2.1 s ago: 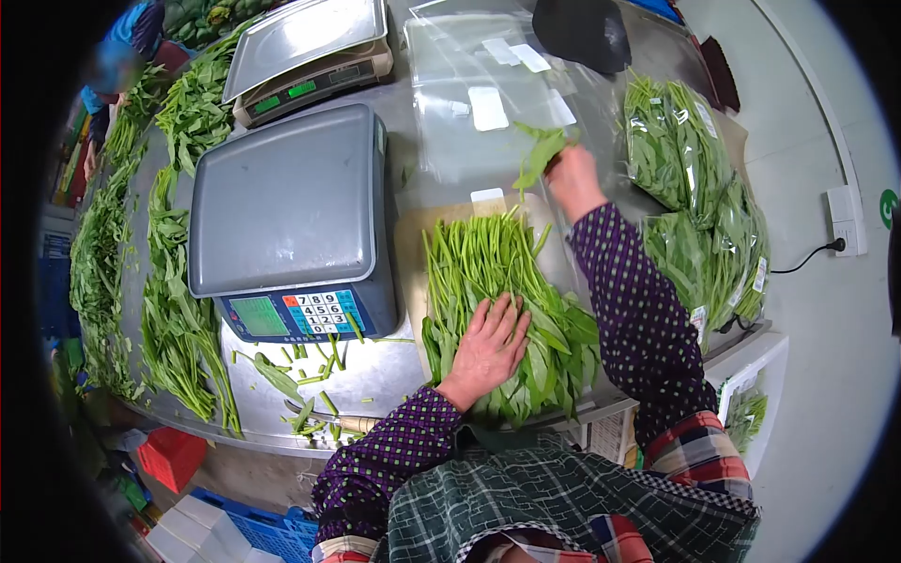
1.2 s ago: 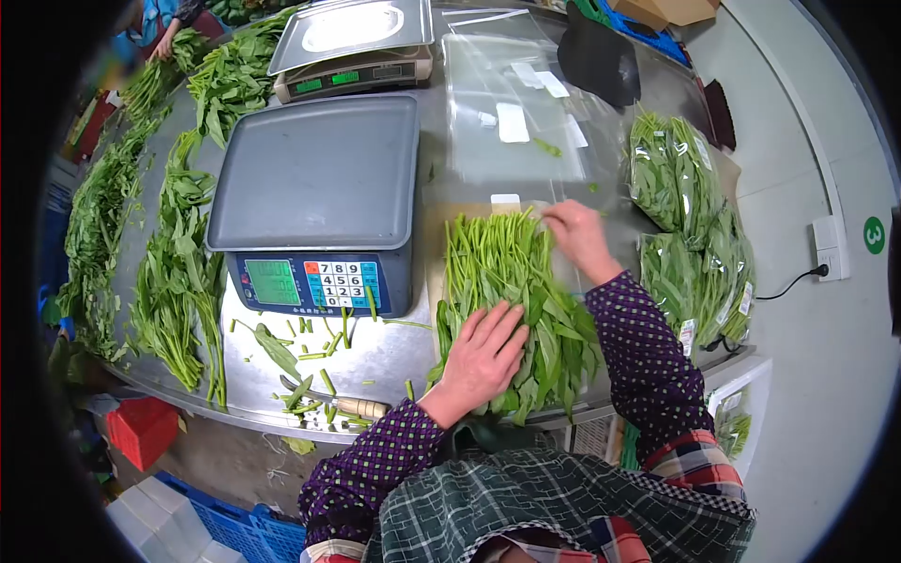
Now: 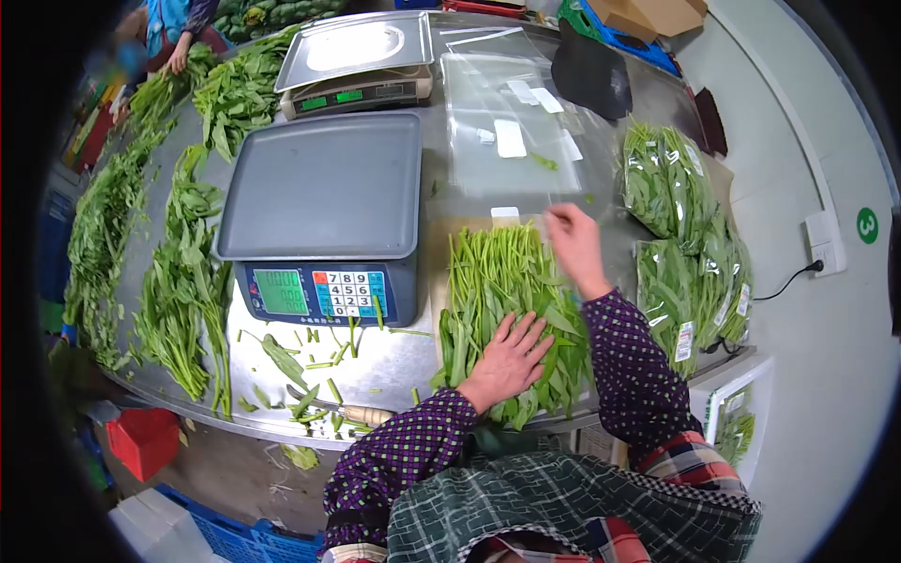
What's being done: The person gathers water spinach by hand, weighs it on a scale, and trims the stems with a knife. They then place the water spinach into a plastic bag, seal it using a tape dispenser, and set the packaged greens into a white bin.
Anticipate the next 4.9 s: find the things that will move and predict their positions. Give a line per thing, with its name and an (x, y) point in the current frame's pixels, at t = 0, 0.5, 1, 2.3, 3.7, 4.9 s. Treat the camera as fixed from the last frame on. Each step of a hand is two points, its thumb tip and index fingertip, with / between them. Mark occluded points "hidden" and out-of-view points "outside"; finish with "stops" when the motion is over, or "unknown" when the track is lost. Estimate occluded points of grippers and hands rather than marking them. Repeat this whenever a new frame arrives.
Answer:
bunch of water spinach: (510, 312) (507, 315) (513, 310) (491, 331) (510, 333) (486, 330)
small handful of water spinach: hidden hidden hidden (152, 351) (492, 330) hidden
left hand: (542, 369)/(549, 338) (549, 365)/(557, 332) (556, 358)/(555, 324) (191, 376)/(196, 380) (442, 315)/(430, 314) (275, 274)/(266, 252)
right hand: (535, 225)/(538, 217) (529, 247)/(538, 250) (548, 213)/(554, 211) (506, 327)/(509, 314) (572, 261)/(576, 253) (500, 223)/(500, 214)

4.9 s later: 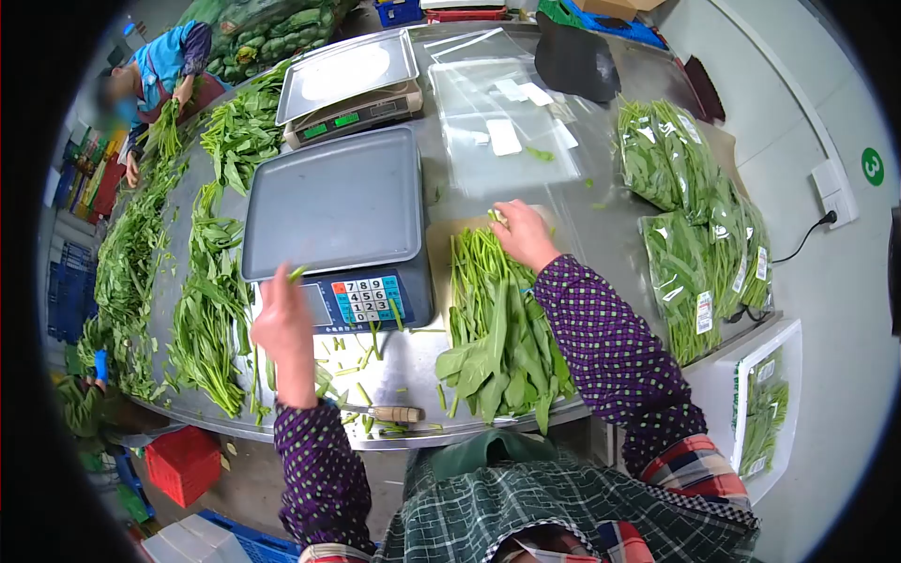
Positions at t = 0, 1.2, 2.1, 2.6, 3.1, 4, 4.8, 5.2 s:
bunch of water spinach: (501, 321) (532, 296) (587, 402) (577, 392) (592, 404) (557, 400) (521, 394) (521, 393)
translucent beige plastic sheet: (496, 296) (511, 257) (570, 396) (557, 389) (573, 400) (539, 388) (517, 369) (518, 364)
clear plastic bag with label: hidden hidden (527, 309) (518, 314) (525, 316) (559, 324) (558, 326) (564, 339)
left hand: (294, 286)/(284, 266) (547, 322)/(502, 287) (538, 362)/(547, 335) (527, 363)/(536, 348) (535, 340)/(533, 333) (523, 344)/(519, 316) (485, 348)/(488, 342) (476, 384)/(502, 348)
right hand: (499, 216)/(498, 209) (516, 291)/(567, 240) (570, 424)/(632, 381) (563, 419)/(624, 376) (580, 433)/(629, 387) (556, 411)/(600, 369) (581, 378)/(585, 358) (564, 419)/(585, 382)

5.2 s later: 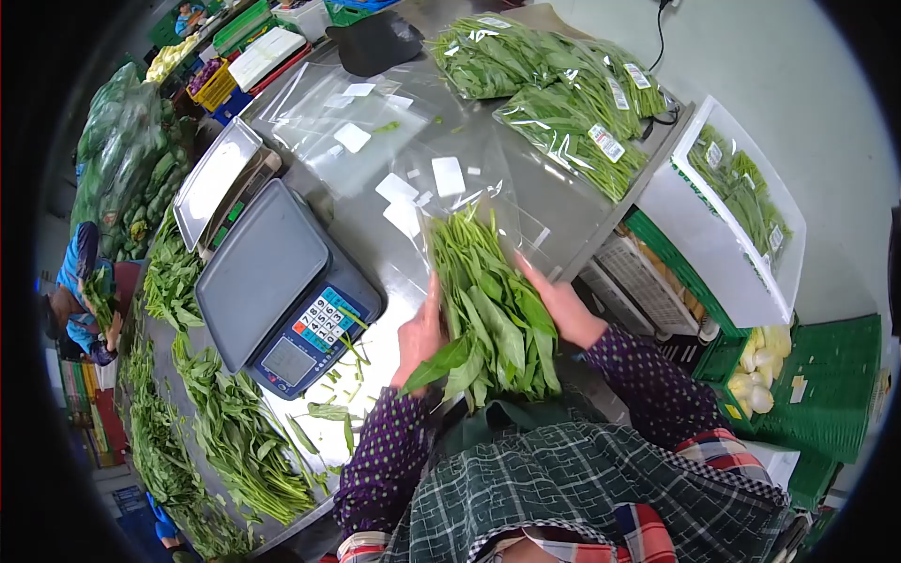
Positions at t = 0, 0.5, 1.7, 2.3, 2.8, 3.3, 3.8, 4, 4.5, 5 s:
bunch of water spinach: (490, 310) (434, 165) (456, 250) (481, 302) (475, 304) (476, 314) (470, 319) (463, 324) (408, 301) (624, 49)
translucent beige plastic sheet: (486, 296) (479, 150) (512, 26) (498, 63) stops
clear plastic bag with label: (476, 236) (435, 184) (456, 267) (481, 306) (480, 307) (483, 319) (470, 319) (463, 324) (408, 301) (624, 49)
left hand: (440, 324)/(432, 278) (318, 262)/(241, 178) (408, 341)/(399, 331) (494, 442)/(501, 433) (498, 442)/(501, 435) (492, 445)/(496, 434) (450, 399)/(454, 405) (452, 404)/(433, 400) (333, 390)/(341, 380) (519, 281)/(519, 291)
right hand: (534, 303)/(521, 257) (563, 179)/(528, 81) (593, 305)/(543, 260) (601, 373)/(593, 363) (511, 435)/(511, 423) (631, 400)/(616, 375) (545, 340)/(556, 346) (549, 328)/(553, 322) (527, 276)/(524, 261) (642, 2)/outside

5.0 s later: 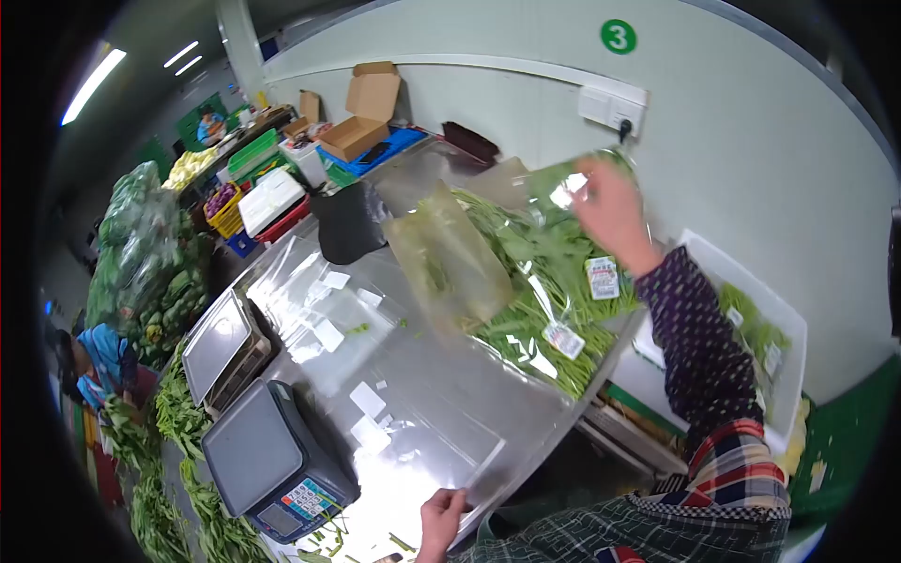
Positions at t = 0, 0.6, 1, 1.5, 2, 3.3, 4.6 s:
bunch of water spinach: (570, 232) (457, 242) stops
translucent beige plastic sheet: (448, 265) (439, 382) (431, 503) (448, 526) (515, 502) (665, 513) (827, 489)
clear plastic bag with label: (570, 232) (457, 242) stops
left hand: (461, 493)/(465, 498) (363, 414)/(331, 389) (343, 425)/(334, 429) (371, 435)/(359, 438) (457, 445)/(452, 432) (624, 471)/(612, 480) (844, 451)/(836, 451)
right hand: (566, 196)/(578, 178) (489, 310)/(466, 302) (480, 434)/(449, 424) (515, 471)/(486, 458) (580, 463)/(570, 459) (758, 457)/(743, 458) unknown

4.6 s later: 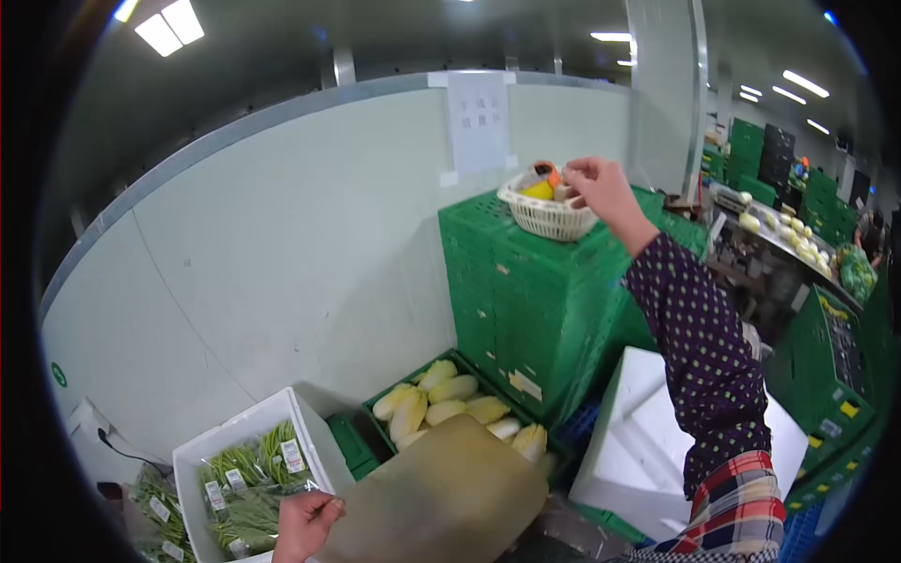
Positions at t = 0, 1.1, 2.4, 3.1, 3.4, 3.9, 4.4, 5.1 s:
translucent beige plastic sheet: (436, 500) outside (602, 265) outside hidden hidden hidden hidden
orange tape dispenser: (542, 183) hidden (549, 107) (365, 497) outside hidden hidden hidden
left hand: (337, 503)/(337, 507) outside (562, 243)/(555, 240) unknown
right hand: (567, 174)/(566, 177) (514, 175)/(521, 165) (585, 91)/(571, 70) (350, 507)/(350, 519) outside unknown

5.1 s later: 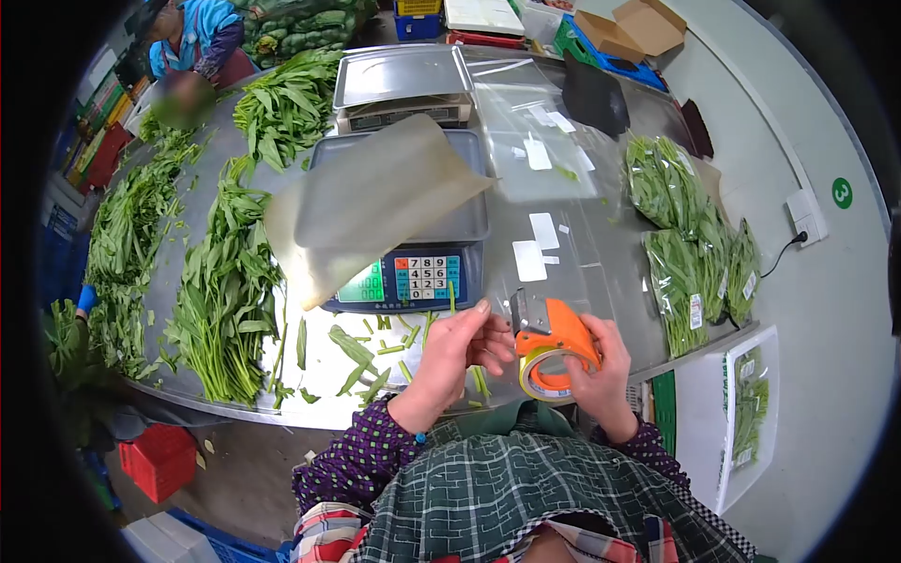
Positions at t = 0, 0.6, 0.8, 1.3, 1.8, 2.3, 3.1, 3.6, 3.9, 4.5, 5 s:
orange tape dispenser: (552, 345) (553, 372) (565, 373) (589, 346) (620, 329) (642, 330) (540, 309) (576, 367) (590, 410) (605, 400) (601, 402)
strip of clear tape: hidden hidden hidden hidden (529, 286) (569, 304) (521, 310) (496, 313) (505, 353) (517, 411) hidden
left hand: (480, 303)/(506, 327) (493, 323)/(497, 336) (508, 318)/(507, 338) (499, 273)/(483, 287) (489, 270)/(492, 286) (532, 305)/(539, 305) (503, 303)/(508, 313) (455, 288)/(461, 288) (506, 242)/(497, 263) (538, 421)/(537, 392) (520, 389)/(514, 369)
right hand: (571, 355)/(583, 318) (563, 381)/(565, 347) (570, 384)/(572, 348) (613, 367)/(625, 328) (651, 355)/(630, 319) (685, 350)/(661, 317) (564, 320)/(538, 288) (604, 376)/(588, 328) (600, 412)/(578, 369) (620, 408)/(600, 372) (615, 409)/(594, 372)

